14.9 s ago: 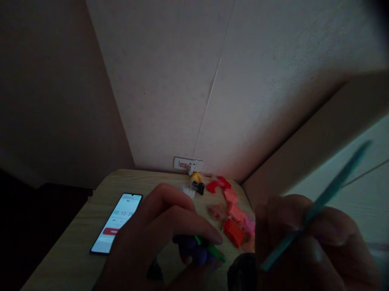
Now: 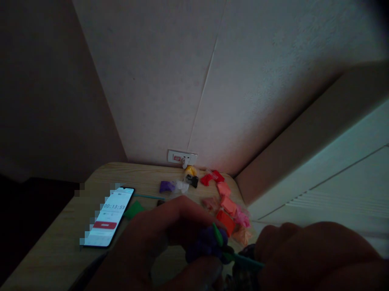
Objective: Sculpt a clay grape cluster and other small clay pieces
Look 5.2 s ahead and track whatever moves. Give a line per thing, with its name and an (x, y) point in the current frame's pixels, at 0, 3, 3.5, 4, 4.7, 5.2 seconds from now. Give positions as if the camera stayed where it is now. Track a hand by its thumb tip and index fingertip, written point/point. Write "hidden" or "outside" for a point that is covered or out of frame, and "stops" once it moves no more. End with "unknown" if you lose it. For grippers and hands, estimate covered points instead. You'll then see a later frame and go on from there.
purple clay grape cluster with green leaves: hidden (207, 231) (207, 226) (217, 241) (223, 262) (220, 261)

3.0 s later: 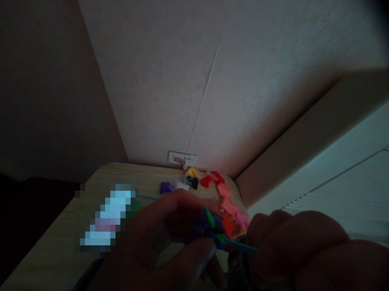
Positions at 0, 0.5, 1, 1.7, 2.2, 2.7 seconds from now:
purple clay grape cluster with green leaves: (208, 227) (208, 222) (217, 236) (224, 257) (221, 257) (218, 257)
left hand: (220, 241)/(219, 227) (225, 236)/(223, 225) (228, 248)/(229, 240) (220, 276)/(224, 232) unknown

